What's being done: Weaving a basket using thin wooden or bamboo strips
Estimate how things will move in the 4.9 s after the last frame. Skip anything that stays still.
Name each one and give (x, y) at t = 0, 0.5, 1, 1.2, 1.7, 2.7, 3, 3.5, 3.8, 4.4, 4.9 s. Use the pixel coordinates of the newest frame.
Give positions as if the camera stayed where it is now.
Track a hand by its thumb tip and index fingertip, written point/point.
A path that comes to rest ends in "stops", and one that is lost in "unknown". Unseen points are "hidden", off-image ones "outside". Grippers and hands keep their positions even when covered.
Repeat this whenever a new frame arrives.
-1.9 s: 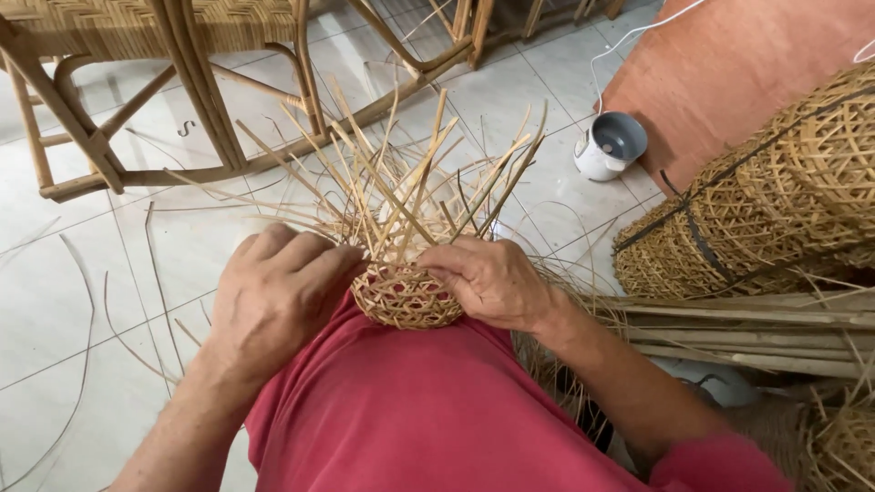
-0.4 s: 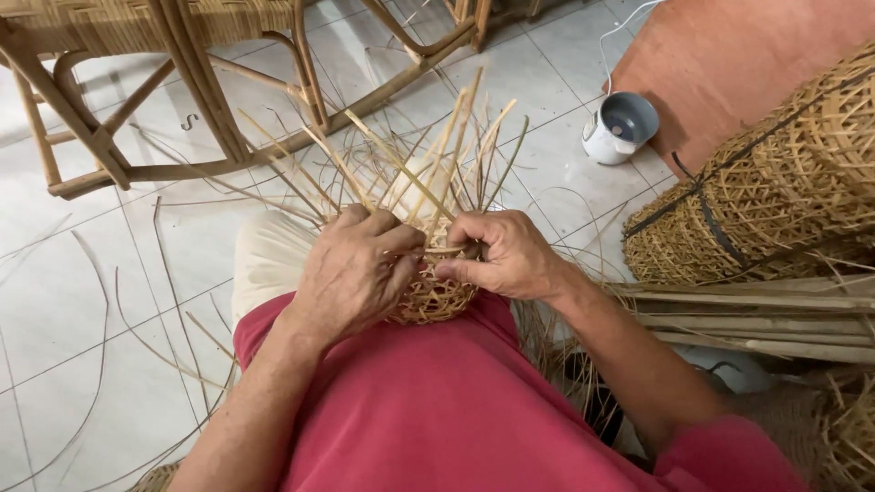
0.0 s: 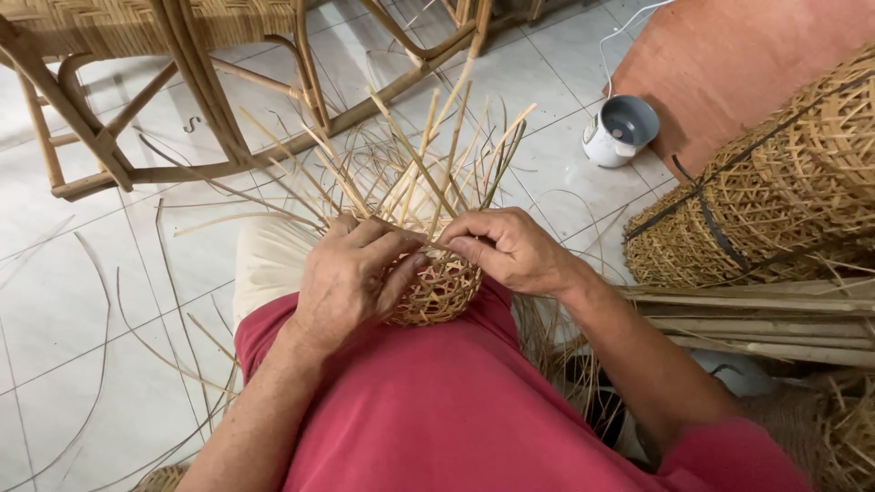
partly woven bamboo basket: (425, 264) (417, 265) (414, 265) (415, 264) (417, 267) (415, 262) (412, 263) (406, 263) (407, 265) (410, 257) (404, 256)
left hand: (425, 255)/(418, 247) (418, 258)/(416, 256) (423, 248)/(435, 231) (427, 252)/(441, 239) (420, 261)/(429, 262) (407, 260)/(429, 221) (404, 264)/(402, 239) (397, 268)/(407, 243) (400, 267)/(397, 255) (398, 259)/(371, 251) (398, 233)/(372, 204)
right hand: (449, 238)/(436, 247) (442, 252)/(438, 258) (434, 251)/(441, 263) (442, 250)/(453, 268) (441, 252)/(451, 272) (435, 242)/(415, 218) (438, 245)/(414, 237) (419, 258)/(404, 250) (419, 260)/(407, 256) (429, 249)/(422, 248) (428, 256)/(418, 251)

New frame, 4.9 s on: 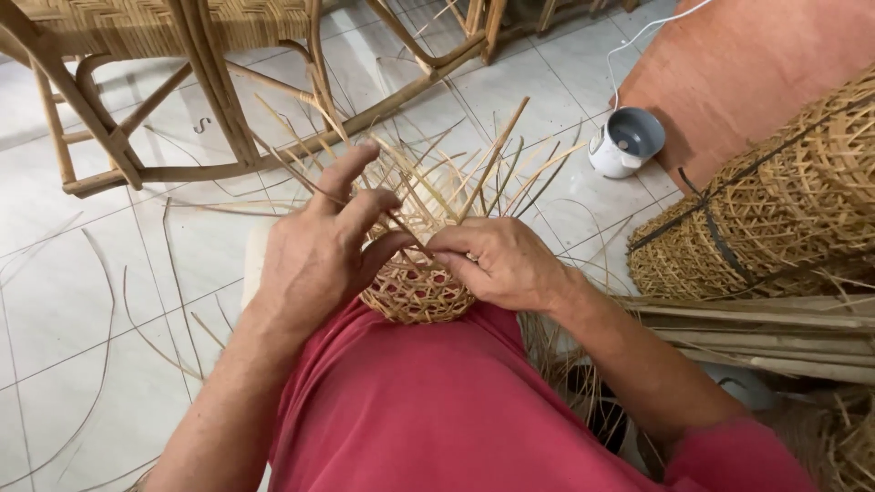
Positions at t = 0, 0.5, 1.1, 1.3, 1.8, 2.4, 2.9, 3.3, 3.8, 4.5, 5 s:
partly woven bamboo basket: (417, 260) (429, 265) (426, 266) (423, 265) (423, 266) (421, 261) (420, 264) (419, 266) (425, 266) (432, 231) (432, 204)
left hand: (413, 236)/(388, 207) (405, 261)/(422, 245) (412, 268)/(411, 261) (410, 274)/(406, 276) (404, 259)/(418, 241) (413, 255)/(404, 248) (407, 249)/(403, 269) (410, 259)/(409, 278) (399, 262)/(399, 277) (439, 307)/(443, 300) (423, 324)/(442, 304)
right hand: (440, 260)/(430, 255) (430, 255)/(426, 263) (446, 257)/(415, 254) (445, 266)/(417, 261) (431, 263)/(420, 260) (458, 260)/(429, 241) (446, 282)/(445, 247) (445, 280)/(455, 256) (480, 271)/(496, 229) (553, 291)/(549, 288) (545, 214)/(509, 180)

